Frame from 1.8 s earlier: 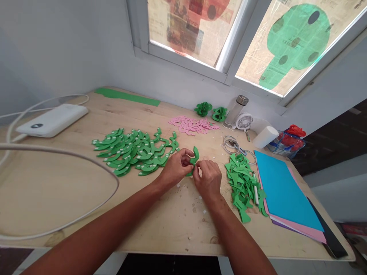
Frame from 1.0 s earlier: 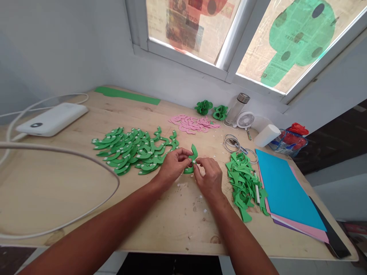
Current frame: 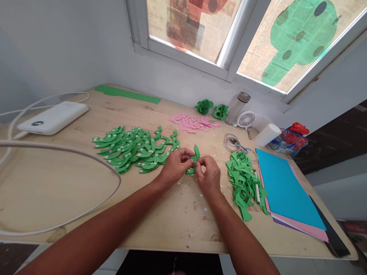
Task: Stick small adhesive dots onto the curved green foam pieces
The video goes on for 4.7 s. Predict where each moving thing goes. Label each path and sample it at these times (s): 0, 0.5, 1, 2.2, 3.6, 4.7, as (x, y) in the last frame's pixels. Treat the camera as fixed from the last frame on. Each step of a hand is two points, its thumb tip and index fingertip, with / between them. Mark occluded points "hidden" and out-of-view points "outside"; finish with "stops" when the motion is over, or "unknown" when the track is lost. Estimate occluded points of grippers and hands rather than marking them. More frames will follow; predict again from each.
curved green foam piece: (194, 159) (194, 158) (194, 156) (202, 151) (208, 151) (210, 151)
left hand: (196, 161)/(195, 158) (196, 159)/(193, 155) (196, 156)/(191, 153) (200, 158)/(197, 153) (204, 167)/(205, 161) (202, 162)/(202, 163)
right hand: (199, 164)/(197, 166) (204, 162)/(202, 164) (200, 163)/(196, 163) (205, 159)/(204, 161) stops

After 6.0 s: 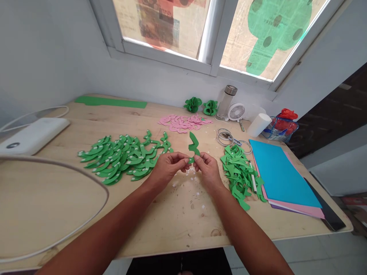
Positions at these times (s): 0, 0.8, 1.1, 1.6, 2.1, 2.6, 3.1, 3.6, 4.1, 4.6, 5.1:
left hand: (191, 161)/(192, 163) (190, 160)/(191, 161) (188, 159)/(188, 157) (188, 161)/(191, 161) (188, 161)/(191, 162) (189, 161)/(191, 163) (188, 159)/(190, 163) (187, 157)/(187, 159) (186, 159)/(181, 168) (190, 162)/(193, 155) (188, 163)/(193, 160)

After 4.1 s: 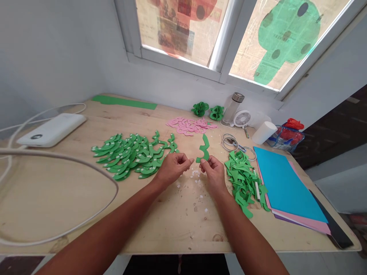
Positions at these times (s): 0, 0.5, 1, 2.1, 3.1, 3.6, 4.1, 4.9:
curved green foam piece: (204, 148) (205, 149) (203, 149) (199, 170) (196, 149) (198, 151) stops
left hand: (193, 161)/(188, 169) (197, 165)/(200, 158) (195, 165)/(200, 162) (189, 170)/(198, 166) (192, 165)/(196, 164) (194, 165)/(198, 162) (196, 166)/(197, 163) (197, 167)/(196, 163)
right hand: (202, 160)/(201, 165) (202, 160)/(202, 163) (201, 160)/(200, 164) (205, 160)/(203, 159) (196, 165)/(196, 167) (199, 164)/(196, 166) stops

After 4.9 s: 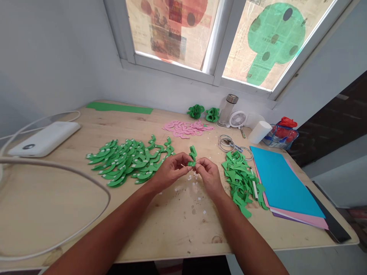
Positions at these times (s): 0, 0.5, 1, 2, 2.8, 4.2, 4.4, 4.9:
curved green foam piece: (193, 156) (192, 156) (194, 155) (193, 155) (194, 160) (193, 162) (191, 161) (184, 156)
left hand: (193, 169)/(192, 165) (193, 168)/(192, 164) (191, 164)/(192, 161) (192, 166)/(192, 161) (192, 169)/(192, 165) (193, 166)/(192, 160) (191, 162)/(190, 158) (189, 161)/(183, 157)
right hand: (196, 165)/(196, 168) (197, 164)/(197, 167) (200, 162)/(199, 165) (200, 166)/(197, 161) (195, 171)/(193, 166) (191, 171)/(191, 168) (191, 171)/(189, 167) (190, 172)/(184, 163)

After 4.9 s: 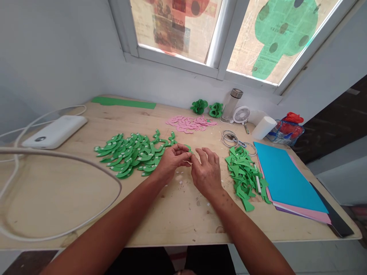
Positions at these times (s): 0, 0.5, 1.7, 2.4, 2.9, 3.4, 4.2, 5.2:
curved green foam piece: (189, 150) (193, 144) (202, 146) (201, 148) (201, 149) (197, 151) (194, 154) (198, 160)
left hand: (193, 154)/(188, 151) (195, 157)/(190, 151) (198, 162)/(198, 157) (196, 156)/(193, 160) (195, 155)/(191, 160) (193, 154)/(194, 146) (194, 158)/(194, 152) (197, 163)/(199, 158)
right hand: (195, 165)/(189, 156) (202, 157)/(203, 150) (204, 155)/(202, 157) (201, 156)/(199, 155) (201, 157)/(199, 155) (198, 159)/(195, 159) (197, 161)/(194, 161) (199, 157)/(197, 159)

